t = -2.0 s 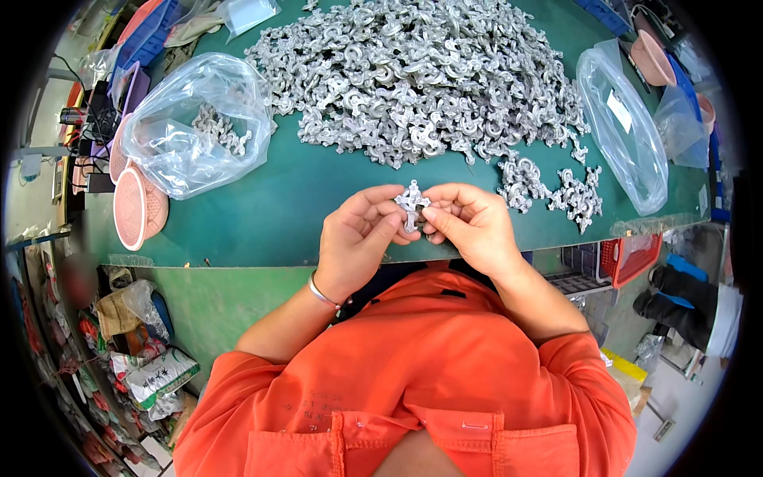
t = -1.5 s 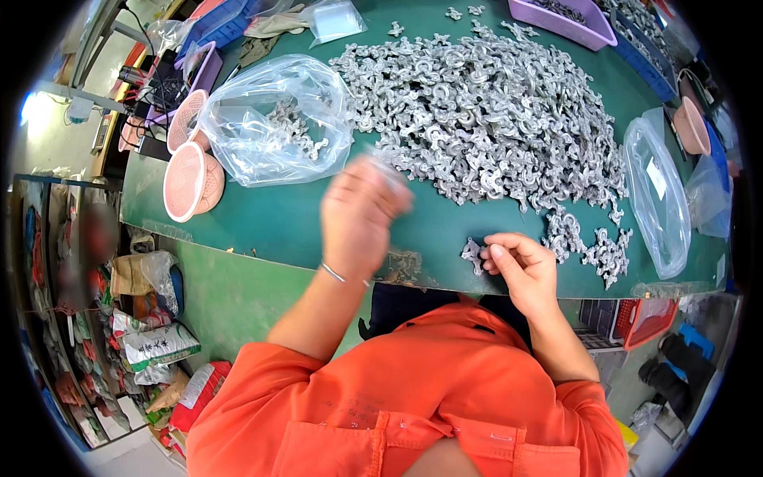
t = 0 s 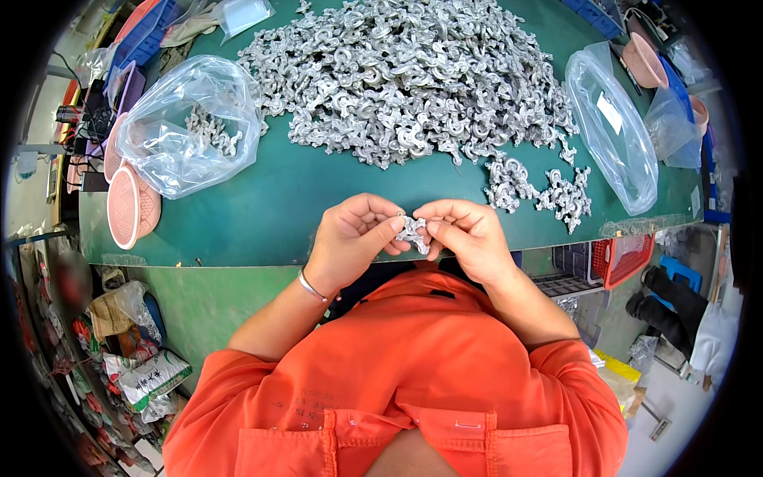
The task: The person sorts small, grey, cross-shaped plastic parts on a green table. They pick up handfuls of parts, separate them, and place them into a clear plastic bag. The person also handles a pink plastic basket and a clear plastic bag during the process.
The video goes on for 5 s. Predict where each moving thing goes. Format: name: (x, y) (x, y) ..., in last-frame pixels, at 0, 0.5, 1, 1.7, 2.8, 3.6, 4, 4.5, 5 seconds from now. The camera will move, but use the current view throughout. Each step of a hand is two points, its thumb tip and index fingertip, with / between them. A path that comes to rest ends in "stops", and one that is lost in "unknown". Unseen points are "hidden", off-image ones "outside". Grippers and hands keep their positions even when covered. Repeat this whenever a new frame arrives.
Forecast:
grey cross-shaped part: (412, 233) (416, 231) (418, 227) (417, 225) (464, 105) outside hidden hidden hidden
small bunch of grey cross-shaped parts: (508, 184) (508, 184) (508, 184) (508, 184) (508, 184) (508, 184) (508, 184) (504, 182) (455, 197)
left hand: (399, 220)/(399, 215) (402, 226)/(404, 217) (403, 214)/(405, 211) (396, 206)/(398, 206) (394, 214)/(393, 210) (392, 216)/(390, 213) (386, 213)/(385, 213) (381, 210)/(380, 207) (376, 208)/(376, 206)
right hand: (429, 223)/(416, 214) (426, 227)/(417, 220) (432, 218)/(419, 212) (438, 207)/(417, 206) (480, 78)/(467, 79) outside (606, 81)/(594, 73) (522, 205)/(532, 189) (443, 231)/(453, 199)

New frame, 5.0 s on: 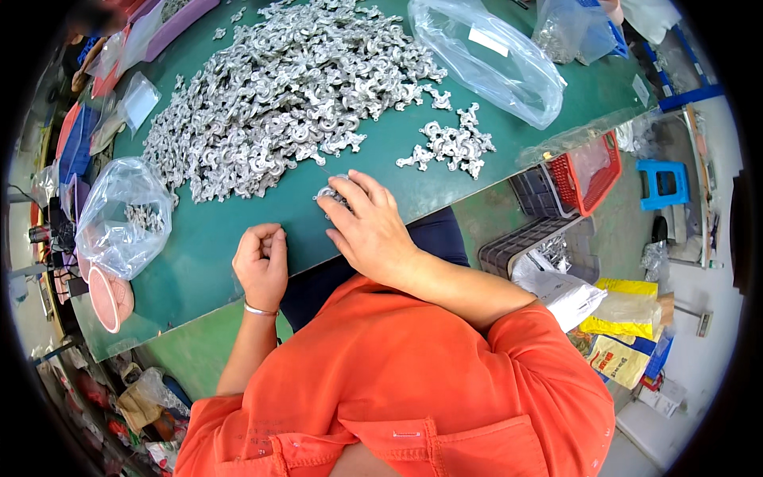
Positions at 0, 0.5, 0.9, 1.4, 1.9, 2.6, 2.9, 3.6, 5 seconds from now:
small bunch of grey cross-shaped parts: (333, 196) (347, 204) (337, 189) (328, 192) stops
grey cross-shaped part: hidden (400, 190) (399, 191) (399, 186) (354, 252) (333, 239) (333, 237) (317, 227) hidden
grey cross-shaped part: hidden hidden hidden hidden hidden (385, 178) (385, 178) (493, 51) hidden
left hand: (278, 232)/(277, 231) (343, 247)/(329, 204) (320, 223)/(316, 194) (308, 234)/(303, 216) (337, 238)/(351, 220) (331, 249)/(328, 217) (332, 246)/(328, 217) (315, 237)/(309, 213) unknown
right hand: (337, 230)/(328, 198) (422, 195)/(410, 186) (423, 196)/(430, 175) (404, 205)/(416, 168) (373, 187)/(373, 175) (439, 164)/(430, 155) (418, 167)/(404, 155) (489, 79)/(484, 76) (381, 189)/(383, 170)

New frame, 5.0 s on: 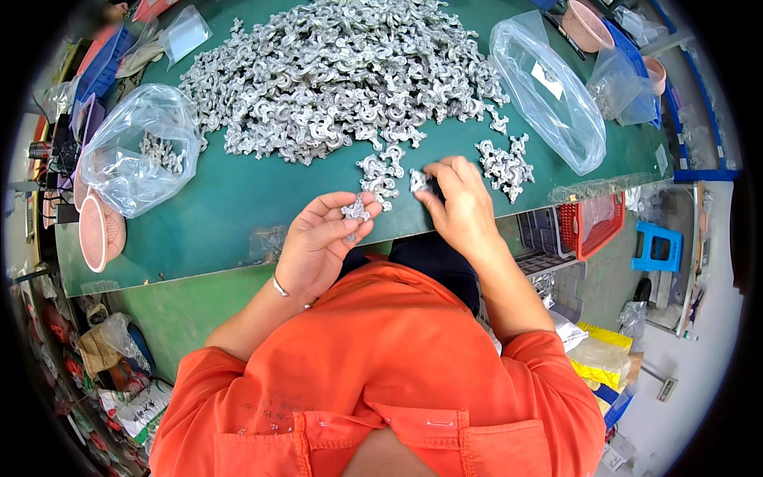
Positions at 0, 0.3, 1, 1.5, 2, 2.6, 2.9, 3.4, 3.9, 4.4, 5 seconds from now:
grey cross-shaped part: hidden hidden hidden (455, 153) (412, 181) (420, 184) (420, 185) (516, 124) hidden hidden hidden
grey cross-shaped part: hidden hidden hidden hidden hidden hidden hidden hidden (377, 161) (417, 177) (419, 183)
right hand: (426, 189)/(434, 172) (541, 111)/(547, 105) (451, 182)/(450, 177) (457, 160)/(455, 146) (450, 175)/(440, 164) (438, 182)/(436, 173) (443, 176)/(437, 163) (525, 121)/(528, 115) (384, 168)/(394, 160) (431, 194)/(430, 183) (434, 181)/(433, 164)

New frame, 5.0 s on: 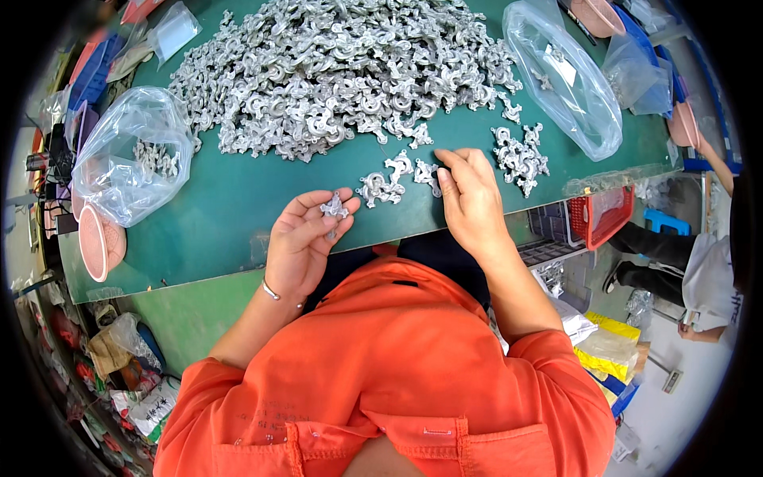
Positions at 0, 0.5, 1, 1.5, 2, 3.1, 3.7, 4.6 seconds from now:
grey cross-shaped part: (427, 176) (430, 183) (352, 207) (343, 205) (344, 206) (342, 207) (334, 205) hidden
grey cross-shaped part: hidden hidden hidden (418, 139) (418, 139) (444, 158) (543, 99) hidden
right hand: (442, 174)/(442, 156) (437, 182)/(439, 175) (406, 167)/(417, 157) (471, 163)/(470, 155) (436, 170)/(441, 155) (464, 161)/(465, 147) (553, 103)/(559, 96) (476, 159)/(468, 151)

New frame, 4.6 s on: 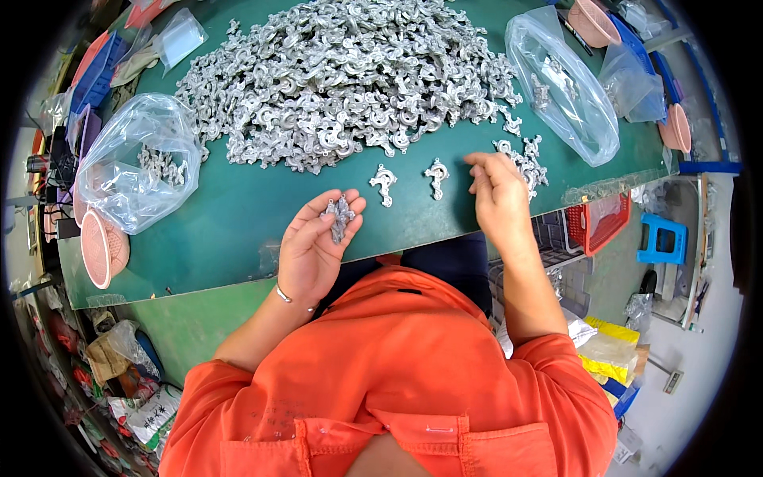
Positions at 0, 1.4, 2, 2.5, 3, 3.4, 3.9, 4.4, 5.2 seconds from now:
grey cross-shaped part: (383, 182) (406, 188) (402, 204) (409, 199) hidden hidden hidden hidden hidden
grey cross-shaped part: hidden hidden hidden hidden hidden (433, 184) (418, 173) (415, 170) (403, 188)
right hand: (479, 170)/(471, 163) (417, 189)/(422, 183) (406, 211)/(409, 193) (415, 209)/(425, 194) (497, 173)/(504, 155) (470, 174)/(471, 164) (434, 178)/(429, 157) (415, 191)/(418, 178) (419, 186)/(416, 169)

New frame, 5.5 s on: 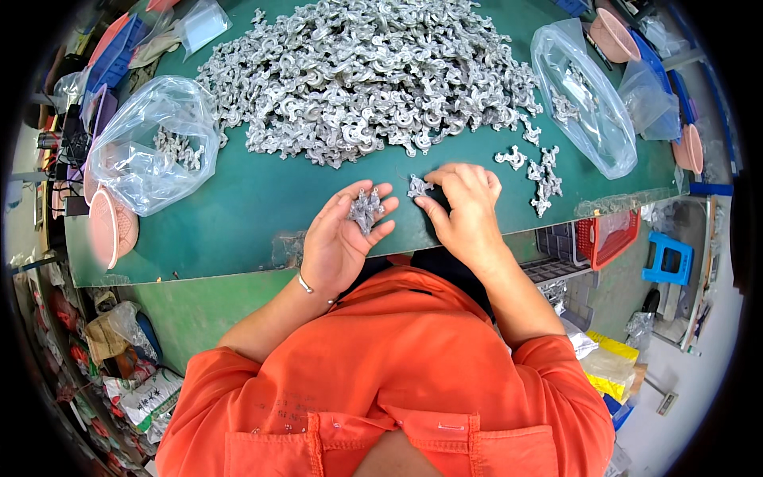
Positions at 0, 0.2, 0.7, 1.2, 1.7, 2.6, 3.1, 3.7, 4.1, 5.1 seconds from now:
grey cross-shaped part: (366, 209) (377, 210) (164, 142) hidden hidden hidden hidden hidden hidden hidden
grey cross-shaped part: (367, 209) (378, 210) (165, 142) hidden hidden hidden hidden hidden hidden hidden
grey cross-shaped part: (418, 187) (397, 199) (168, 138) hidden hidden hidden hidden hidden hidden hidden
grey cross-shaped part: hidden (477, 180) (477, 180) (477, 180) (391, 207) (373, 229) (397, 224) (422, 207) (430, 217) (416, 224)
grey cross-shaped part: hidden hidden (481, 177) (453, 211) (470, 191) (470, 191) (470, 191) (482, 172) (447, 207) (433, 219)
grey cross-shaped part: (511, 157) (511, 157) (511, 157) (511, 157) (511, 157) (511, 157) (511, 157) (511, 157) (488, 178) (457, 197)
left hand: (341, 195)/(369, 183) (361, 201)/(377, 183) (150, 147)/(156, 128) (280, 172)/(278, 148) (362, 207)/(380, 194) (375, 213)/(381, 219) (387, 194)/(408, 202) (413, 182)/(433, 185) (416, 186)/(438, 197) (400, 190)/(421, 200)
right hand: (429, 197)/(432, 178) (414, 208)/(413, 198) (476, 180)/(489, 175) (464, 193)/(461, 185) (396, 219)/(402, 200) (498, 186)/(496, 181) (491, 171)/(484, 161) (463, 195)/(470, 175) (503, 178)/(505, 168) (449, 206)/(465, 184)

